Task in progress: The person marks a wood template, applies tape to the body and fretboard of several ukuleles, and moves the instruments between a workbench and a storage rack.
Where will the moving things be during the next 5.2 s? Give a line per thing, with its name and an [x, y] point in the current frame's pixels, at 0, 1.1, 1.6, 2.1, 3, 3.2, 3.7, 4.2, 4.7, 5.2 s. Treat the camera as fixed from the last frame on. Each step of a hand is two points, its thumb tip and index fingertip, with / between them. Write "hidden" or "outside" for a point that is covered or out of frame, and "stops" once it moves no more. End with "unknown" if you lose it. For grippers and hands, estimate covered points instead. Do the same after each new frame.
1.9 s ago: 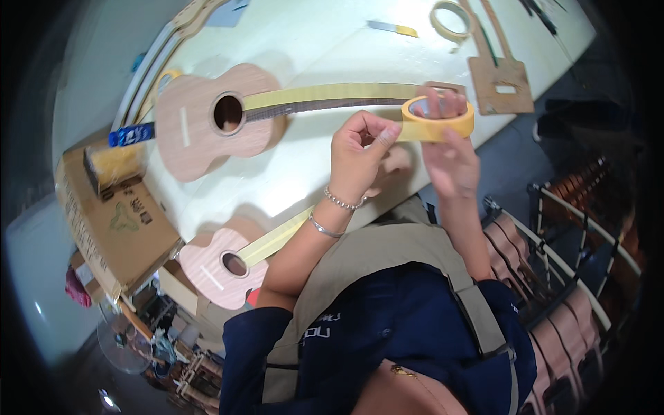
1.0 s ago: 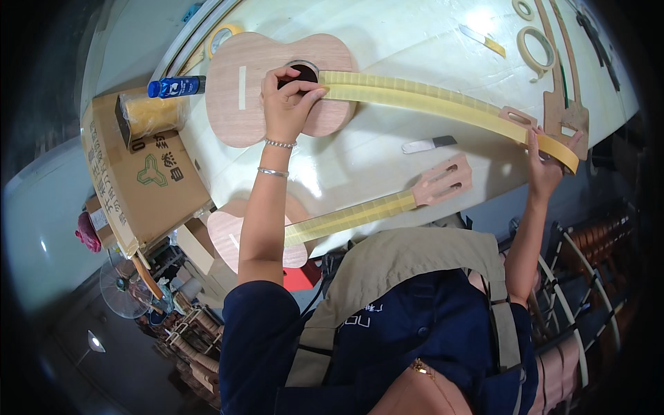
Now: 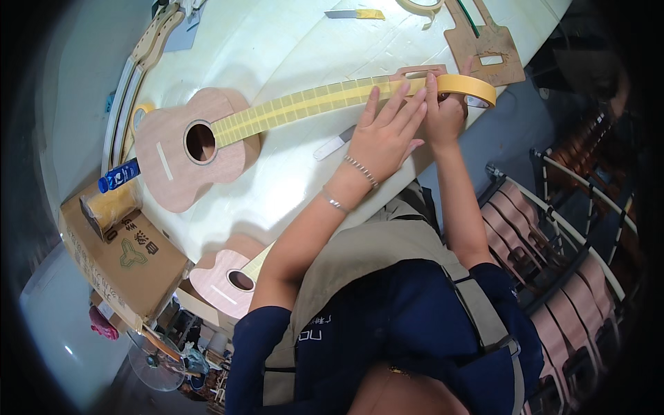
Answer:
wooden ukulele with taped fretboard: [222, 133] [222, 133] [211, 142] [129, 184] [251, 251] [387, 389] outside outside [403, 413] outside
wooden ukulele with taped fretboard: [252, 272] [252, 272] [252, 272] [274, 359] [224, 326] outside [400, 408] outside [419, 400] [436, 408]
yellow tape roll: [467, 90] [391, 178] outside stops
steel blade with dark tip: [334, 145] [379, 94] [325, 148] stops
left hand: [403, 140]/[406, 106] [376, 106]/[364, 84] [293, 113]/[283, 89] [133, 132]/[122, 95] [97, 321]/[65, 251] [100, 288]/[65, 195] [435, 373]/[479, 350] [455, 390]/[481, 381] [456, 385]/[480, 374] [449, 337]/[477, 336]
right hand: [428, 77]/[460, 61] [354, 157]/[348, 143] [341, 216]/[344, 206] [408, 251]/[389, 225] [109, 327]/[77, 303] outside/[483, 411] outside outside outside [422, 400]/[426, 399]

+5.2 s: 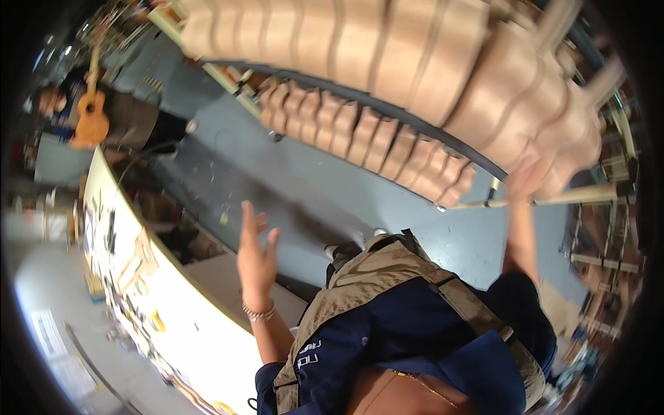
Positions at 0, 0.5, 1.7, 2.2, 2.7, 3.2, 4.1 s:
pale wooden ukulele: hidden hidden [239, 195] [187, 280] [244, 391] [240, 395] [240, 395]
pale wooden ukulele: hidden hidden [248, 143] [154, 234] [165, 287] [191, 312] [174, 338]
green pencil: [138, 279] [138, 279] [138, 279] [138, 279] [138, 279] [138, 279] [143, 259]
left hand: [275, 235]/[244, 207] [323, 271]/[317, 272] [251, 187]/[233, 184] [185, 276]/[180, 283] [219, 402]/[223, 398] [216, 340]/[214, 344] [205, 318]/[209, 338]
right hand: [513, 141]/[514, 127] [313, 144]/[314, 141] [239, 180]/[243, 177] [146, 233]/[137, 228] [141, 342]/[148, 336] [174, 358]/[181, 352] [152, 256]/[144, 259]

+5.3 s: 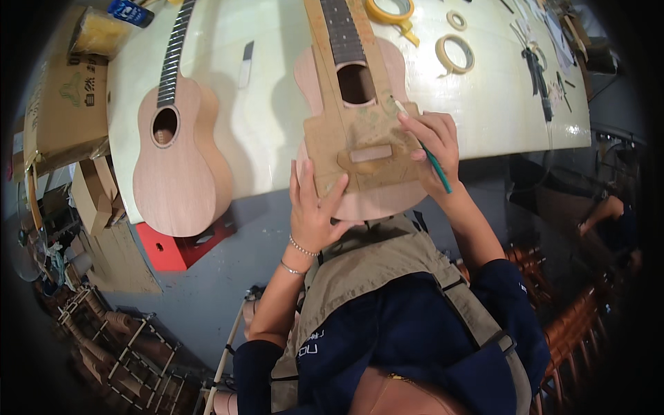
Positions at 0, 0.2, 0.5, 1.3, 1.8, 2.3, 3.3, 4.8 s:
pale wooden ukulele: [167, 102] [167, 102] [167, 102] [184, 91] [196, 90] stops
cream masking tape roll: [454, 54] [454, 54] [454, 54] [454, 54] [454, 54] [454, 54] [454, 54] [461, 89]
slotted wooden template: [363, 127] [362, 129] [362, 129] [257, 125] [208, 122] [226, 153] [233, 149] [480, 115]
green pencil: [427, 150] [407, 172] [416, 142] [290, 138] [192, 125] [199, 173] [237, 165] [491, 93]
left hand: [359, 220]/[345, 176] [362, 220]/[345, 175] [363, 219]/[345, 175] [151, 198]/[143, 172] [223, 239]/[177, 186] [223, 239]/[194, 190] [222, 237]/[190, 189] [383, 138]/[376, 139]
right hand: [405, 141]/[403, 118] [381, 167]/[377, 160] [397, 144]/[395, 136] [300, 108]/[324, 127] [213, 139]/[204, 100] [229, 167]/[214, 136] [248, 148]/[264, 150] [472, 96]/[467, 70]

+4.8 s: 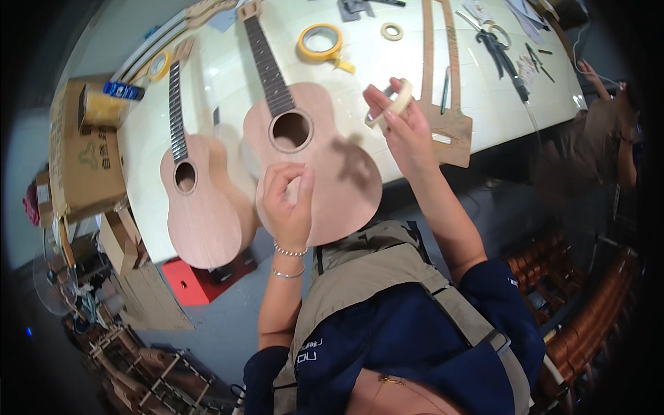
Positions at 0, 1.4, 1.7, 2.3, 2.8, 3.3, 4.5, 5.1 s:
cream masking tape roll: [389, 104] [382, 161] [384, 160] [389, 159] [383, 160] [365, 198] [237, 214] [245, 214]
steel blade with dark tip: [216, 121] [216, 121] [216, 121] [227, 126] [337, 200] [277, 196] [154, 205] [154, 205]
left hand: [311, 173]/[306, 175] [316, 212]/[309, 192] [217, 135]/[212, 131] [215, 117]/[210, 115] [331, 187]/[325, 192] [261, 173]/[260, 172] [199, 226]/[193, 227] [183, 233]/[177, 219]
right hand: [389, 110]/[389, 83] [362, 166]/[347, 152] [363, 168]/[349, 155] [364, 167]/[352, 157] [356, 168]/[348, 159] [310, 223]/[294, 206] [237, 209]/[221, 193] [241, 210]/[227, 199]

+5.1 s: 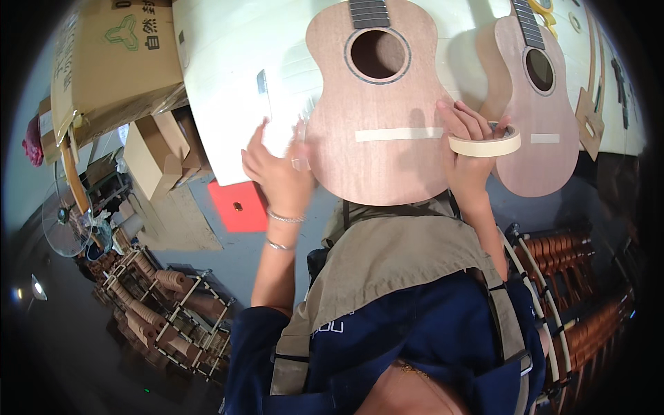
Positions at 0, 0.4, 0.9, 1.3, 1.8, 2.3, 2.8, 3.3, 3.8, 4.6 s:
pale wooden ukulele: [371, 21] [371, 21] [371, 21] [371, 21] [340, 29] [258, 135] [301, 118] stops
pale wooden ukulele: [533, 41] [533, 41] [533, 41] [533, 41] [527, 34] outside outside stops
yellow tape roll: outside outside outside outside outside outside outside [568, 95] [548, 139] [539, 133]
cream masking tape roll: [485, 140] [479, 134] [464, 139] [596, 61] [579, 49] stops
steel blade with dark tip: [265, 93] [260, 94] [402, 163] [260, 40] [272, 36] [285, 33] stops
left hand: [308, 145]/[298, 122] [261, 92]/[244, 77] [399, 140]/[389, 142] [243, 30]/[245, 35] outside [293, 147]/[322, 112] [420, 134]/[438, 88] [516, 110]/[500, 85] [297, 125]/[297, 127] [301, 134]/[279, 103]
right hand: [451, 128]/[441, 108] [441, 125]/[434, 108] [425, 140]/[422, 125] [587, 66]/[593, 60] outside [540, 18]/[529, 11] outside [527, 104]/[545, 70] [521, 132]/[553, 106] [510, 120]/[552, 102]

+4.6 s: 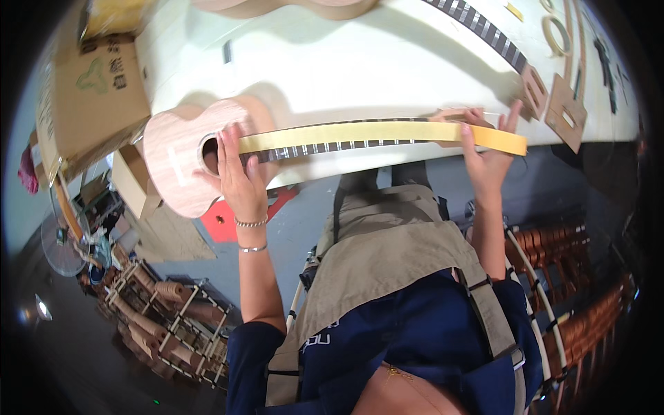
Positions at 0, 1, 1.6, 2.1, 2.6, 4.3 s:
yellow tape roll: [496, 140] [485, 124] [484, 128] [484, 142] [513, 132] [492, 118]
steel blade with dark tip: [228, 60] [222, 49] [403, 123] [390, 133] [376, 142] hidden
left hand: [249, 157]/[225, 133] [240, 64]/[233, 63] [411, 134]/[395, 95] [410, 150]/[398, 129] [235, 147]/[232, 148] [379, 162]/[374, 156]
right hand: [465, 126]/[516, 102] [445, 105]/[450, 88] [430, 120]/[431, 109] [442, 136]/[464, 113] [492, 122]/[518, 93] [454, 100]/[482, 78]

